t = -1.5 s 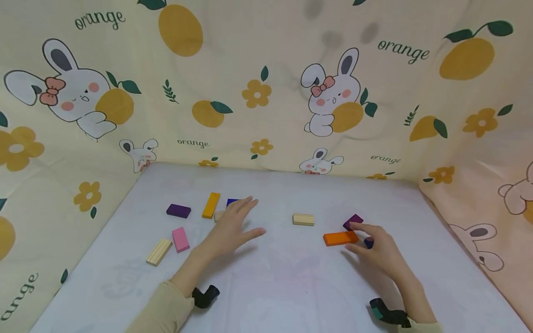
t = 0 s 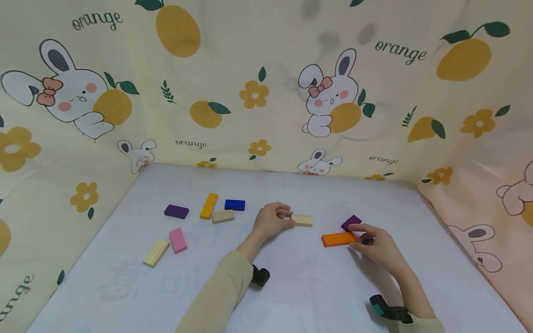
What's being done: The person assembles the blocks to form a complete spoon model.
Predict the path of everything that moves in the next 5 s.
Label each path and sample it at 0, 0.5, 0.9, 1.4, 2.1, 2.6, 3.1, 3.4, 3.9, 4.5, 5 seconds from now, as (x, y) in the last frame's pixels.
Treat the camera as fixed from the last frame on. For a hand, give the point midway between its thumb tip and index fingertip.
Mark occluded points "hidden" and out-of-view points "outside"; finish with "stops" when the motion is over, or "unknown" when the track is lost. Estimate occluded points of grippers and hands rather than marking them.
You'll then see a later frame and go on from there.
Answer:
short natural wood block: (301, 220) (301, 220) (297, 221) (279, 227) (276, 225) (271, 222) stops
long orange block: (338, 239) (338, 239) (337, 241) (333, 241) (329, 242) (330, 244) (323, 246) (319, 250) (303, 252) (291, 248) (289, 249)
left hand: (297, 215) (297, 215) (294, 217) (276, 222) (277, 223) (269, 217) stops
right hand: (354, 236) (354, 236) (353, 242) (347, 244) (342, 246) (341, 248) (335, 251) (331, 256) (315, 260) (301, 256) (298, 257)

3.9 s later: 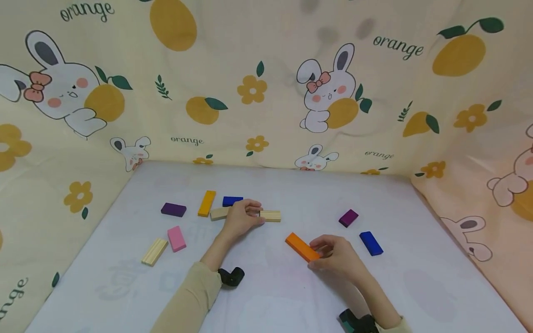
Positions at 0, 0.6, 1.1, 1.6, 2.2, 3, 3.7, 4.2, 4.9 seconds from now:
long orange block: (302, 248) (291, 244) (288, 245) (284, 244) (278, 244) stops
left hand: (268, 212) (268, 212) (268, 213) (268, 212) (268, 212) (271, 218) stops
right hand: (314, 255) (300, 252) (297, 252) (293, 249) (287, 249) stops

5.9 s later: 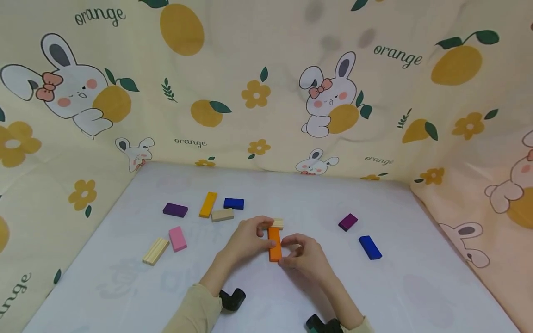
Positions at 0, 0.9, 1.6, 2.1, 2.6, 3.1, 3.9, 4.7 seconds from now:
blue block: (370, 247) (370, 247) (370, 247) (370, 247) (368, 251) (367, 250) (365, 249) (322, 251)
right hand: (286, 250) (347, 232) (370, 232) (369, 238) (370, 247) (371, 249) (370, 245) (327, 248)

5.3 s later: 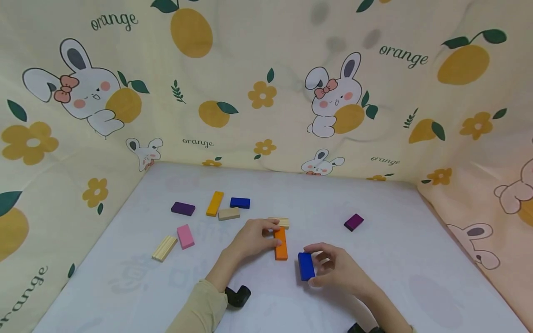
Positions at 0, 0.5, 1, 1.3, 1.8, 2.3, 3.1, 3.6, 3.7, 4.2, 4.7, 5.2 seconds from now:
blue block: (306, 266) (294, 274) (290, 273) (289, 271) (283, 271) stops
right hand: (311, 264) (299, 273) (295, 272) (295, 269) (290, 269) (289, 271) (290, 271) (289, 271) (289, 272) (289, 272) (291, 269) (325, 242)

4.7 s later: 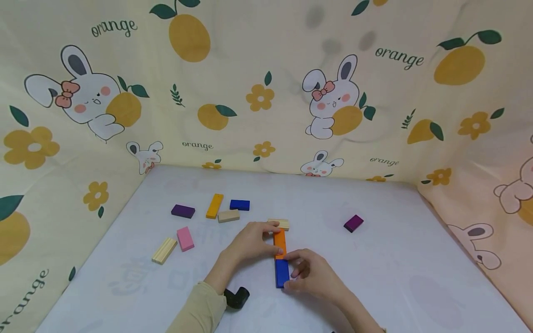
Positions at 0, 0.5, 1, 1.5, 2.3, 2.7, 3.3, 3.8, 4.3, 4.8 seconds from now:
right hand: (290, 270) (324, 243) (339, 236) (345, 234) (367, 222) (366, 219) (362, 221) (359, 223) stops

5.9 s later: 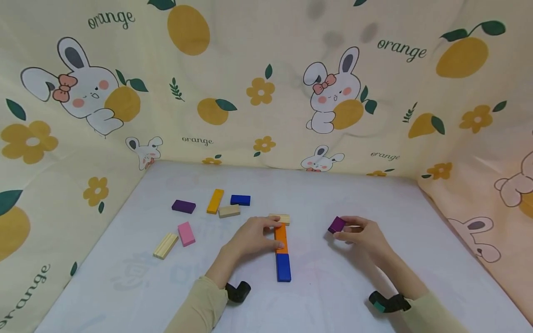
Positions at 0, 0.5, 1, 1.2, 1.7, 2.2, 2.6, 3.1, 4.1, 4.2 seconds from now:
magenta-purple block: (336, 226) (318, 257) (305, 290) (303, 293) (295, 299) (290, 297) (289, 295) stops
right hand: (342, 226) (324, 257) (311, 289) (308, 292) (300, 295) (296, 293) stops

